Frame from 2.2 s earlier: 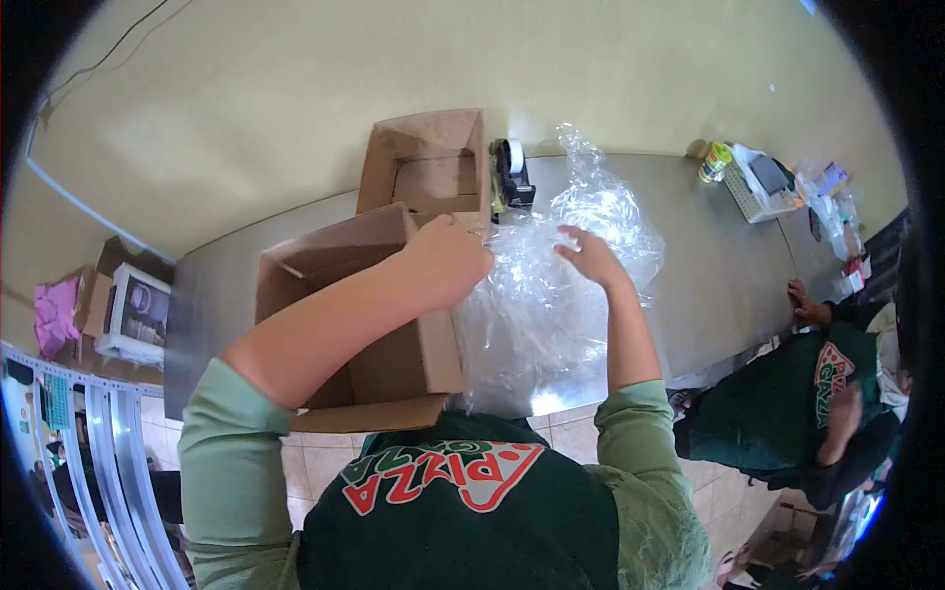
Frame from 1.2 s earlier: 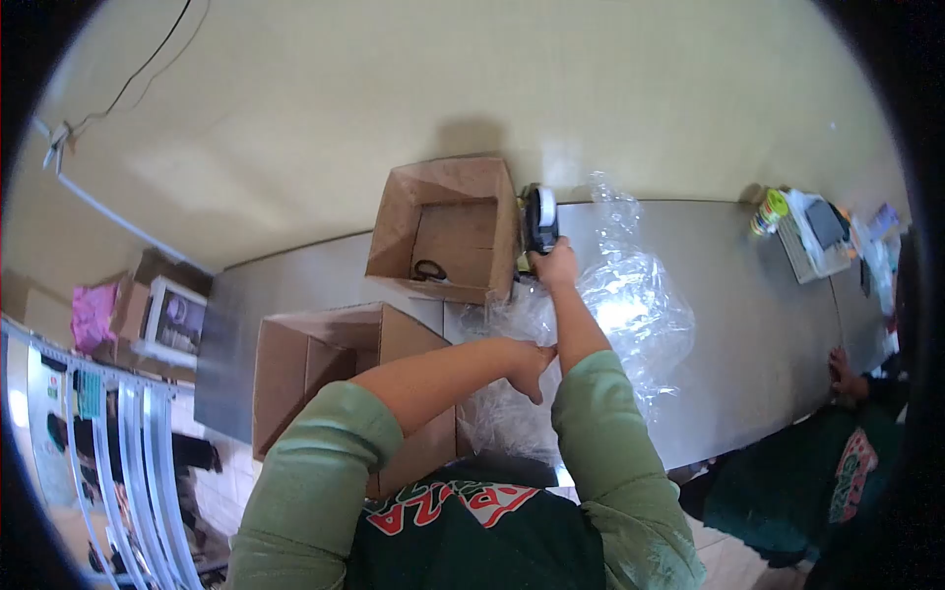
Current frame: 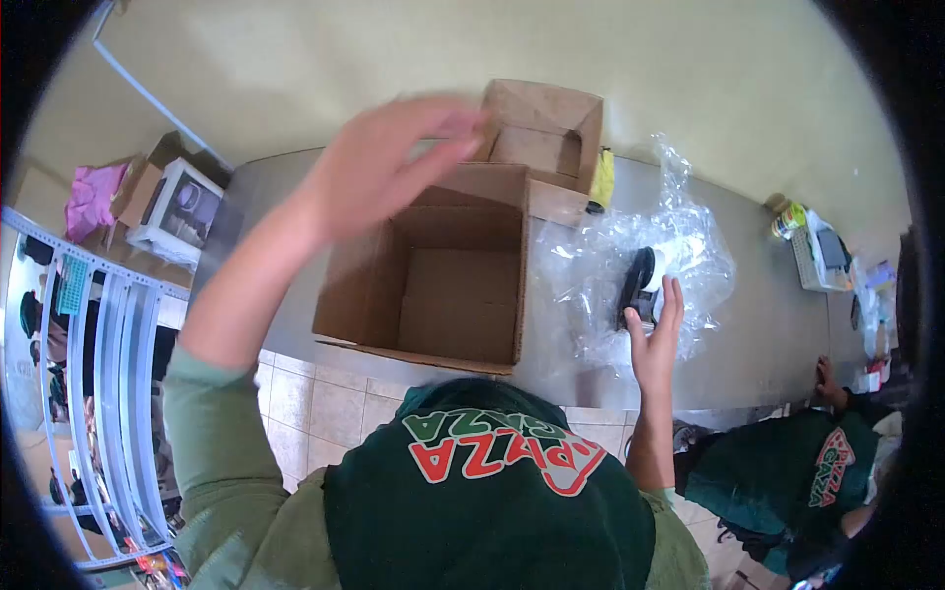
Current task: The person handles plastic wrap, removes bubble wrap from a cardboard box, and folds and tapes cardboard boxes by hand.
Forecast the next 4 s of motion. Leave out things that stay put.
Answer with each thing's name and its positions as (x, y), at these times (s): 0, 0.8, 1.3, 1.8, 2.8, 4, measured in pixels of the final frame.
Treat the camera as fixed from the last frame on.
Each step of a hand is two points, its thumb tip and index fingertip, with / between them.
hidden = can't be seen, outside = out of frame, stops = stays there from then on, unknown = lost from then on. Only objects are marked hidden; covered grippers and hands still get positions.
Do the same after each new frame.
clean brown cardboard box: (431, 273) (455, 251) (464, 258) (455, 258) (381, 214) (415, 232)
left hand: (466, 184)/(474, 144) (454, 372)/(450, 287) (450, 357)/(450, 336) (442, 353)/(448, 344) (319, 311)/(279, 258) (384, 324)/(365, 279)
right hand: (621, 319)/(660, 287) (486, 308)/(491, 294) (464, 376)/(458, 359) (468, 377)/(456, 353) (434, 340)/(401, 296) (438, 310)/(422, 269)

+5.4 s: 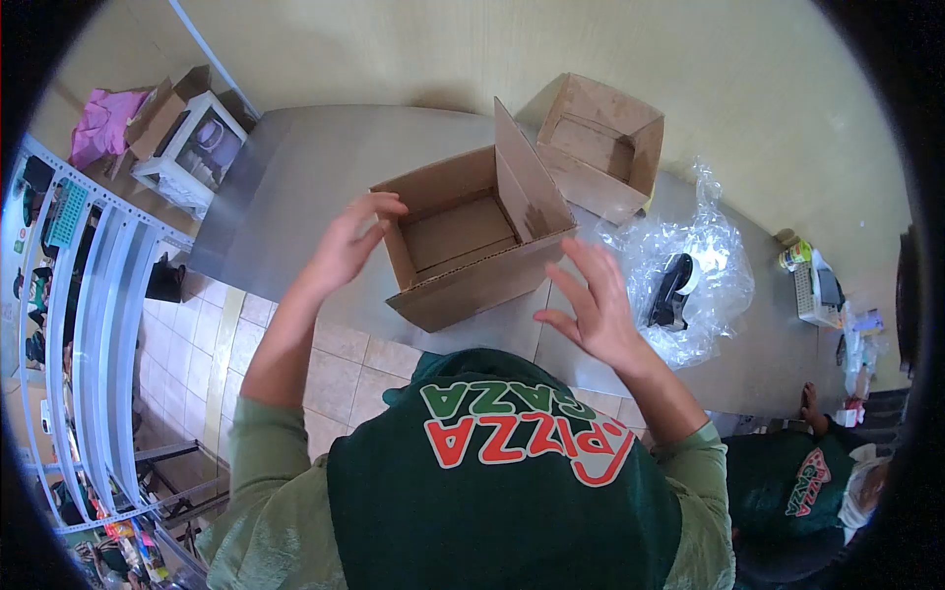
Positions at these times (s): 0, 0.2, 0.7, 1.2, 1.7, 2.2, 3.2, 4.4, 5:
clean brown cardboard box: (472, 229) (470, 227) (471, 226) (490, 221) (486, 223) (486, 224) (466, 232) stops
left hand: (389, 238)/(404, 225) (387, 284)/(399, 261) (400, 269)/(395, 261) (426, 254)/(410, 219) (440, 299)/(444, 255) (436, 301)/(427, 292) (456, 331)/(443, 287) (467, 316)/(464, 292) (454, 322)/(450, 316)
right hand: (540, 317)/(542, 271) (502, 269)/(505, 245) (495, 244)/(516, 241) (557, 270)/(559, 227) (500, 297)/(495, 263) (497, 304)/(498, 291) (570, 232)/(570, 230) (511, 296)/(501, 282) (494, 299)/(491, 294)

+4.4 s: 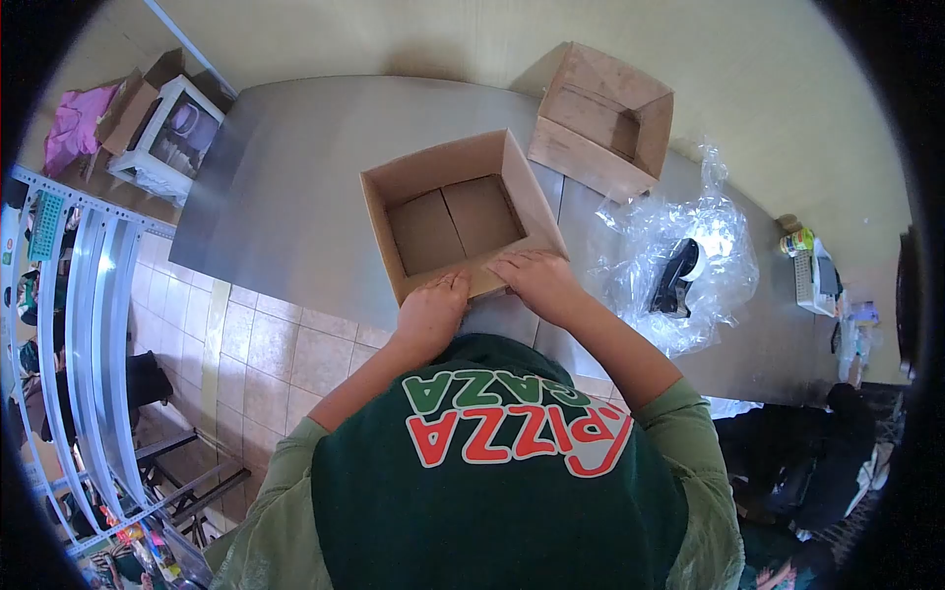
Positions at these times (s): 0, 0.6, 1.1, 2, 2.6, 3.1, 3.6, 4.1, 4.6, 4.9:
clean brown cardboard box: (461, 218) (461, 225) (376, 221) (404, 225) (404, 225) (404, 225) (397, 230) (497, 255) (510, 250) (509, 205)
worn stained cardboard box: (602, 121) (602, 121) (606, 122) (594, 176) (611, 155) (611, 158) (615, 162) (612, 152) (629, 89) (738, 136)
black-handled scissors: hidden hidden (566, 142) (551, 207) (406, 136) (378, 257) (429, 250) (475, 246) stops
left hand: (464, 308)/(461, 281) (450, 314)/(445, 307) (383, 307)/(375, 287) (537, 192)/(534, 190) (394, 171)/(394, 161) (379, 270)/(379, 253) (397, 296)/(396, 273) (427, 346)/(451, 326) (455, 333)/(483, 322) (481, 283)/(495, 265)
right hand: (512, 286)/(501, 270) (494, 292)/(490, 285) (616, 181)/(611, 171) (586, 273)/(584, 263) (597, 237)/(595, 229) (599, 228)/(598, 198) (587, 284)/(595, 256) (621, 242)/(645, 211) (647, 173)/(664, 176) (793, 267)/(794, 250)

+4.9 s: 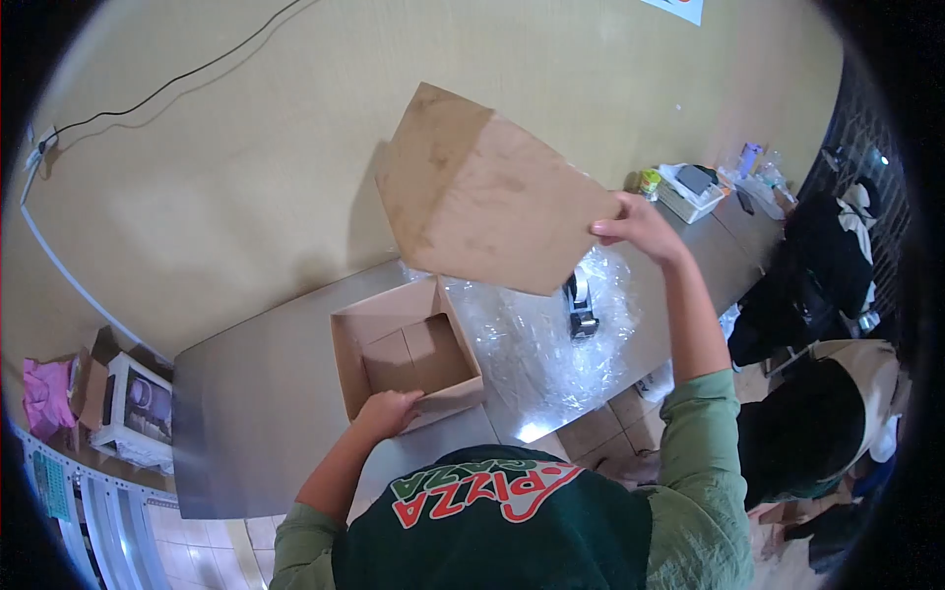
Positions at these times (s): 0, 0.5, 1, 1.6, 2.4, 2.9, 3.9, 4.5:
worn stained cardboard box: (487, 195) (400, 247) (197, 393) (262, 432) stops
black tape dispenser: (579, 305) (579, 305) (579, 305) (585, 290) (632, 261) (655, 258) (646, 260) (646, 260)
large bunch of clear plastic wrap: (554, 332) (554, 332) (554, 332) (554, 332) (554, 332) (567, 315) (582, 302) (369, 263)
left hand: (419, 417)/(421, 400) (401, 381)/(401, 335) (226, 427)/(212, 415) (441, 386)/(420, 355) (554, 370)/(538, 348) (544, 361)/(484, 362) (551, 335)/(542, 330) (371, 361)/(354, 337)
right hand: (587, 228)/(587, 215) (506, 333)/(518, 314) (580, 334)/(600, 310) (576, 335)/(588, 311) (659, 281)/(646, 278) (659, 276)/(667, 271) (620, 268)/(612, 265) (434, 304)/(426, 270)

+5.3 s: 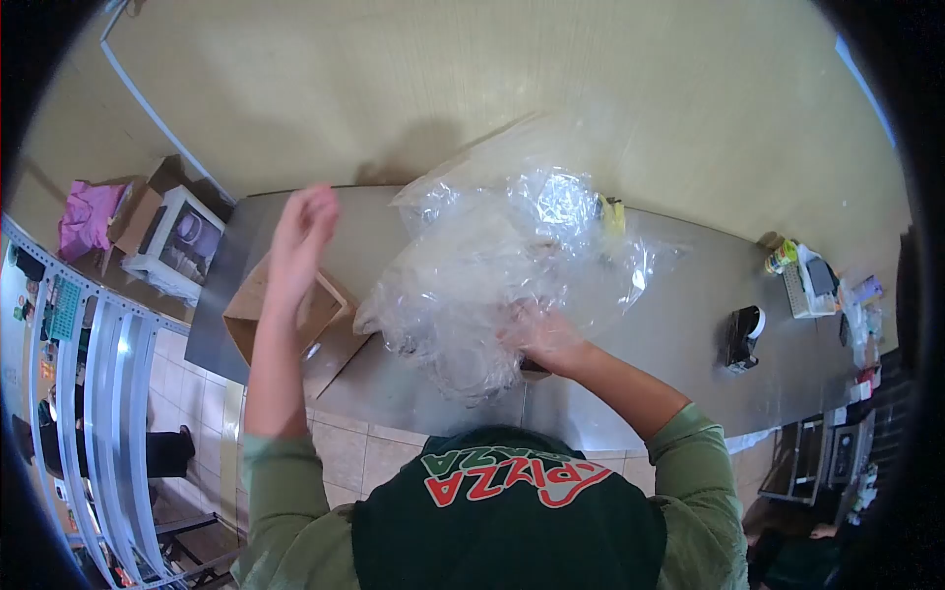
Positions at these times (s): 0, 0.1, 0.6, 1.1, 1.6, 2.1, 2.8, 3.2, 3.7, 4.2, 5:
clean brown cardboard box: (482, 302) (482, 302) (482, 302) (482, 302) (482, 302) (486, 301) (564, 208) (559, 221) stops
worn stained cardboard box: (303, 322) (303, 322) (303, 322) (303, 322) (303, 322) (303, 322) (303, 322) (304, 320) (346, 318) (473, 340) (468, 356)
black tape dispenser: (743, 338) (743, 338) (743, 338) (743, 338) (743, 338) (743, 338) (743, 338) (743, 338) (743, 338) (722, 302) (622, 237)
large bunch of clear plastic wrap: (480, 280) (480, 279) (507, 276) (498, 289) (481, 295) (475, 289) (583, 153) (578, 177) stops
left hand: (345, 219)/(339, 197) (400, 177)/(367, 148) (496, 205)/(496, 182) (516, 339)/(508, 291) (501, 355)/(503, 316) (513, 340)/(525, 303) (438, 301)/(416, 250) (344, 363)/(317, 325) (379, 373)/(374, 358) (510, 418)/(507, 404) (498, 416)/(469, 420)
right hand: (510, 344)/(496, 330) (509, 348)/(496, 330) (493, 343)/(480, 313) (495, 331)/(479, 304) (542, 361)/(534, 351) (519, 381)/(523, 369) (617, 251)/(617, 239) (600, 253)/(600, 238) (737, 348)/(765, 367) (713, 310)/(723, 327) (591, 310)/(612, 278)

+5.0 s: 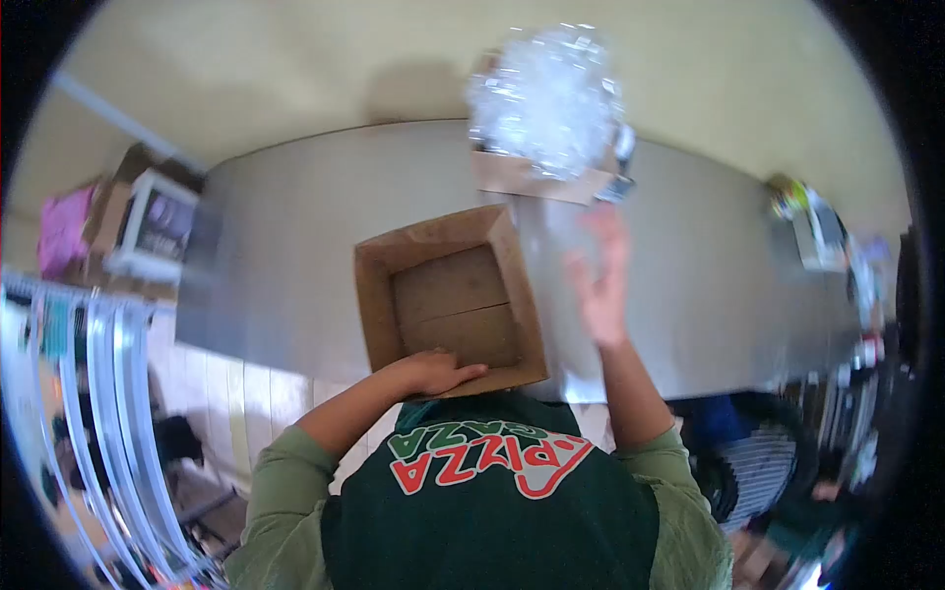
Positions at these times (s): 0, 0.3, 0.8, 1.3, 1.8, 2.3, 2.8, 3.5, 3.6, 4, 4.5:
worn stained cardboard box: (449, 302) (458, 324) (503, 435) (536, 581) (486, 577) outside outside outside outside outside outside
left hand: (482, 370)/(454, 373) (461, 381)/(430, 371) (483, 450)/(460, 428) (513, 577)/(522, 563) outside outside outside outside outside outside outside
right hand: (578, 250)/(601, 213) (532, 361)/(557, 299) (553, 476)/(603, 448) outside (451, 567)/(472, 570) (400, 554)/(403, 552) (406, 586)/(406, 586) outside outside outside outside

